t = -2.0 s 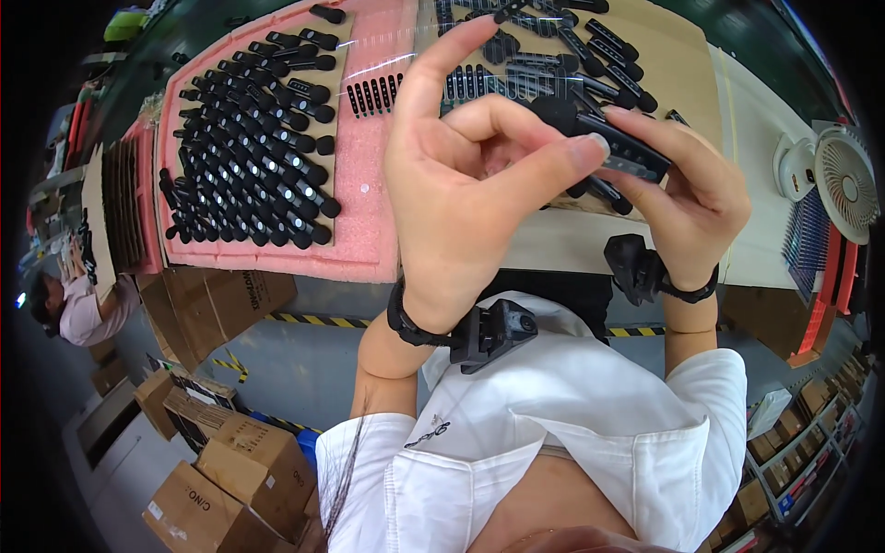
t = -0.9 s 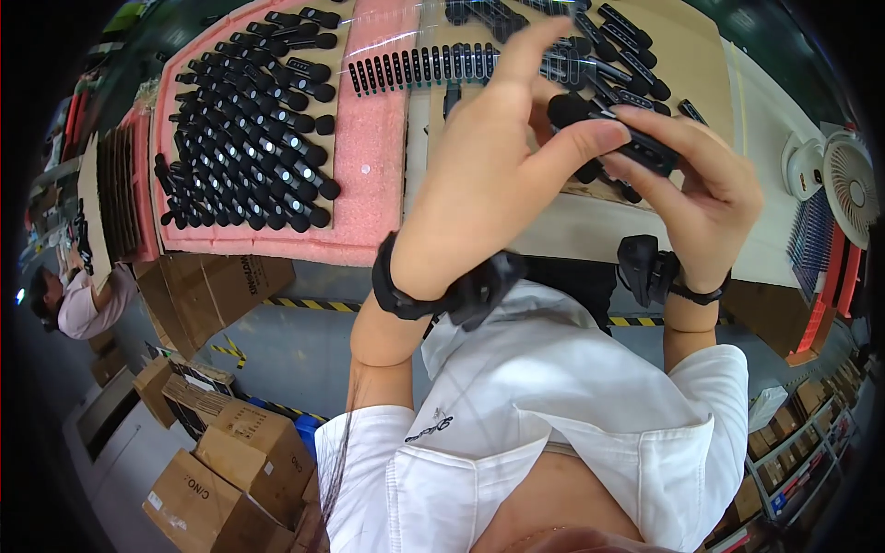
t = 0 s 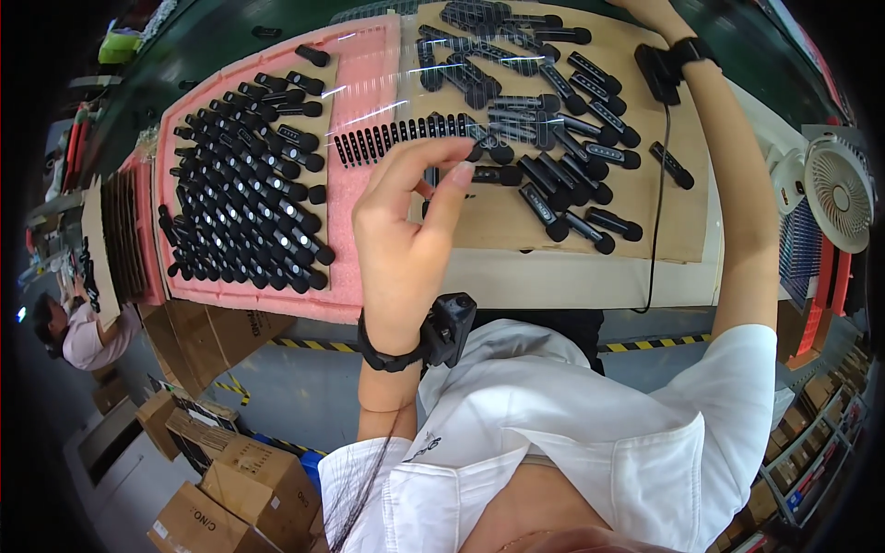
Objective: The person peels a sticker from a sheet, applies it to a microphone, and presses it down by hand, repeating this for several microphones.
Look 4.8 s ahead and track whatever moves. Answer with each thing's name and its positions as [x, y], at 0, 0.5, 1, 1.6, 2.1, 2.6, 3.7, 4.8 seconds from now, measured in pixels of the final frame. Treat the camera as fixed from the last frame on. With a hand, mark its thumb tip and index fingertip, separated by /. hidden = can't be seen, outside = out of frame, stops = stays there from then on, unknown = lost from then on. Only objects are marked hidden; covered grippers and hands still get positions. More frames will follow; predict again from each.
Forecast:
black microphone: [595, 72] [580, 74] [533, 176] [530, 214] [520, 179] hidden hidden hidden
black microphone: [597, 93] [597, 93] [597, 93] [597, 93] [597, 93] [597, 93] [594, 86] [585, 197]
black strip sticker: [478, 145] [518, 164] [581, 200] [581, 196] hidden hidden hidden hidden
black strip sticker: hidden hidden hidden hidden hidden hidden [530, 205] [600, 205]
left hand: [468, 177]/[453, 151] [490, 203]/[469, 199] [530, 198]/[502, 205] [539, 186]/[512, 201] [540, 159]/[517, 137] [520, 144]/[470, 85] [500, 216]/[475, 166] [557, 211]/[520, 167]
right hand: outside [575, 67]/[582, 64] [566, 180]/[557, 126] [569, 205]/[564, 150] [565, 177]/[543, 140] outside [608, 85]/[593, 56] [592, 228]/[608, 166]

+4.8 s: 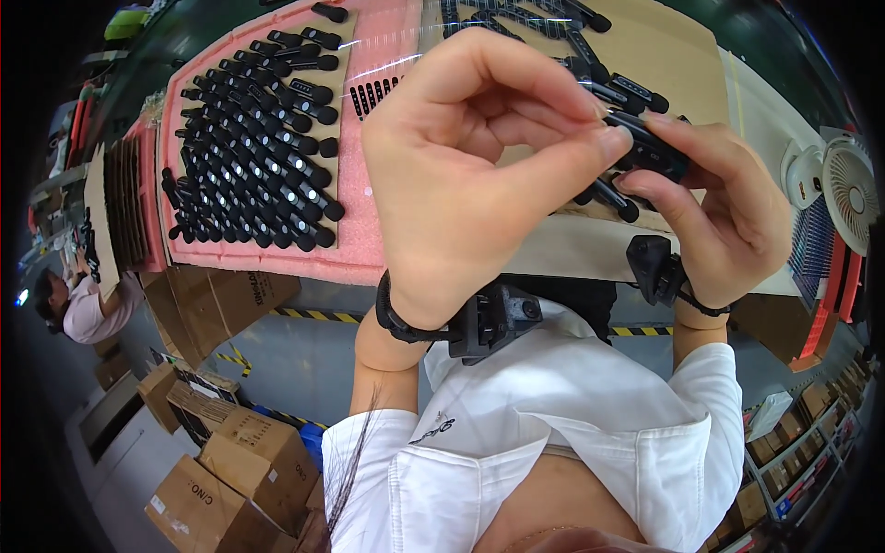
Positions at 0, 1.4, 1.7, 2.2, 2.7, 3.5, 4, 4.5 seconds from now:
black microphone: [633, 141] outside outside hidden hidden hidden hidden hidden
black microphone: [696, 136] [696, 136] [696, 136] hidden hidden [678, 136] [595, 166] [606, 187]
clear sticker sheet: [436, 41] [436, 41] [436, 41] [460, 48] stops
black strip sticker: hidden hidden hidden hidden hidden [591, 191] [627, 218] [615, 193]
left hand: [605, 151]/[572, 95] [451, 133]/[440, 108] [473, 100]/[472, 74] [474, 82]/[478, 80] [443, 143]/[436, 131] [541, 221]/[494, 67] [575, 208]/[487, 20] [558, 179]/[520, 46]
right hand: [632, 182]/[653, 117] outside outside [517, 64]/[465, 23] [608, 41]/[596, 4] [678, 133]/[672, 83] [604, 196]/[614, 148] [605, 210]/[616, 160]

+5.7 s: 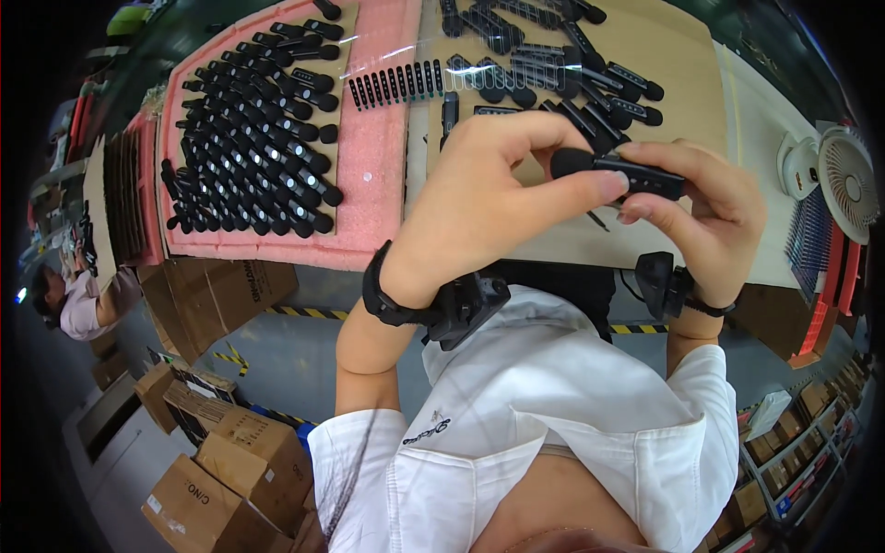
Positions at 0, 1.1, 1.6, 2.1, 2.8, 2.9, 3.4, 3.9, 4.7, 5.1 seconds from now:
black microphone: [635, 80] [635, 80] [634, 81] [662, 76] [630, 124] [626, 125] [628, 139] [601, 123] hidden hidden
black strip sticker: hidden hidden [565, 120] [623, 142] [643, 151] [643, 153] [654, 160] hidden hidden hidden
black strip sticker: hidden hidden outside outside hidden hidden hidden hidden [464, 77] [477, 110]
left hand: [603, 194]/[591, 170] [510, 126]/[499, 68] [509, 127]/[391, 4] [567, 136]/[462, 7] [599, 135]/[505, 4] [595, 137]/[504, 6] [592, 141]/[512, 4] [577, 132]/[524, 9] [465, 99]/[442, 70] [443, 116]/[420, 95]
right hand: [630, 193]/[630, 144] [633, 15]/[632, 10] [640, 89]/[634, 69] [663, 105]/[661, 72] [635, 173]/[650, 115] [632, 172]/[647, 114] [634, 173]/[651, 118] [625, 147]/[623, 109] outside outside

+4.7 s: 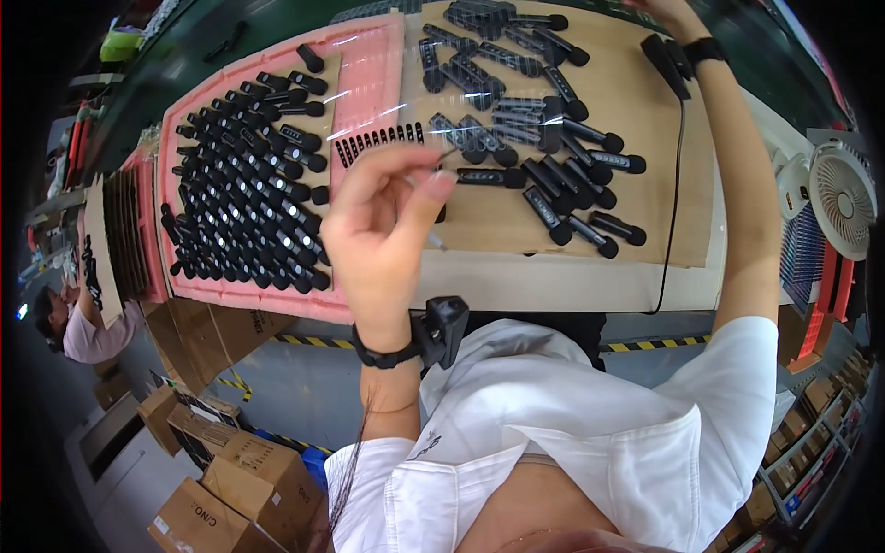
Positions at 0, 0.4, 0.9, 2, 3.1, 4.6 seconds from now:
black microphone: hidden hidden [609, 51] [604, 217] [588, 209] hidden
black microphone: [618, 162] [618, 162] [618, 162] hidden hidden [638, 162]
black strip sticker: [445, 155] [458, 190] [499, 215] [620, 228] [616, 221] hidden
left hand: [447, 179]/[424, 149] [426, 198]/[403, 178] [469, 225]/[458, 212] [571, 228]/[562, 209] [553, 212]/[545, 178] [478, 187]/[482, 153]
right hand: outside [581, 29]/[575, 10] [624, 54]/[599, 44] [601, 235]/[592, 176] [602, 233]/[586, 185] [647, 176]/[655, 160]

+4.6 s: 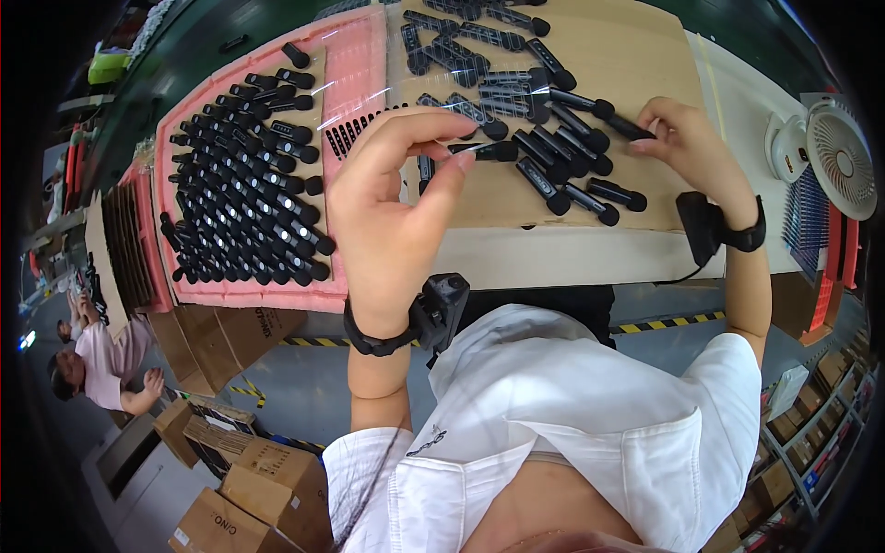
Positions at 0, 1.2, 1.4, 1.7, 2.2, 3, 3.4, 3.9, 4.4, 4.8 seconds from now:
black microphone: [625, 126] [601, 185] [603, 188] [604, 198] [595, 206] [570, 184] [546, 143] outside hidden hidden
clear sticker sheet: [426, 72] [426, 72] [426, 72] [426, 72] [426, 72] [426, 72] [426, 72] [426, 72] [426, 72] [410, 86]
black strip sticker: [473, 147] [607, 207] [614, 198] [619, 205] [605, 210] [593, 189] hidden hidden hidden hidden
left hand: [460, 160]/[460, 125] [553, 197]/[509, 125] [552, 195]/[515, 127] [554, 191]/[524, 133] [532, 202]/[511, 150] [526, 171]/[524, 133] [529, 153]/[529, 128] [397, 77]/[392, 61] [401, 121]/[401, 101] [405, 116]/[403, 103]
right hand: [638, 143]/[643, 125] [600, 211]/[620, 154] [595, 228]/[620, 160] [590, 238]/[617, 168] [580, 241]/[608, 174] [576, 214]/[587, 161] [570, 159]/[563, 118] outside [443, 18]/outside [435, 106]/[389, 81]

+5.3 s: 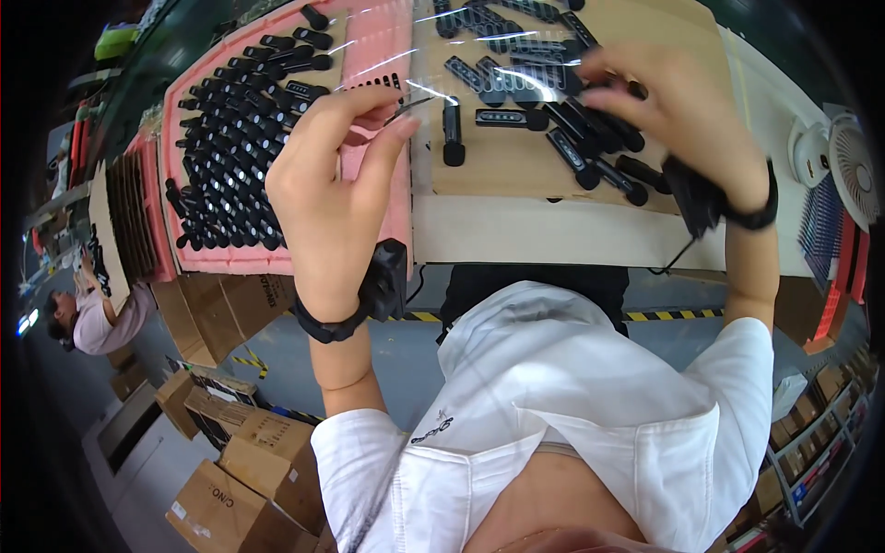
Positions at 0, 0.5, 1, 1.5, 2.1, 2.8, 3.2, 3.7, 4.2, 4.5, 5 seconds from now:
black microphone: [644, 174] [684, 159] [613, 169] [639, 169] [628, 170] hidden hidden hidden hidden hidden hidden
black microphone: [581, 33] [581, 33] [581, 33] [581, 33] [581, 33] [581, 33] [581, 33] [594, 31] [606, 59] [608, 91] [623, 115]
black strip sticker: hidden [518, 190] [642, 196] [656, 184] [648, 183] hidden hidden hidden hidden hidden hidden
black strip sticker: hidden [510, 129] [608, 92] [634, 83] [626, 88] [482, 5] [482, 40] [514, 86] [598, 98] [639, 107] [651, 129]
left hand: [408, 127]/[396, 102] [488, 201]/[450, 110] [597, 199]/[538, 35] [614, 183]/[566, 46] [608, 137]/[564, 26] [505, 65]/outside [462, 84]/[381, 16] [471, 108]/[402, 27] unknown
right hand: [596, 91]/[582, 63] [670, 174]/[666, 135] [617, 199]/[626, 146] [629, 192]/[643, 145] [641, 190]/[642, 149] outside outside [590, 29]/[594, 22] [621, 94]/[609, 45] [619, 125]/[617, 72] [614, 135]/[611, 78]

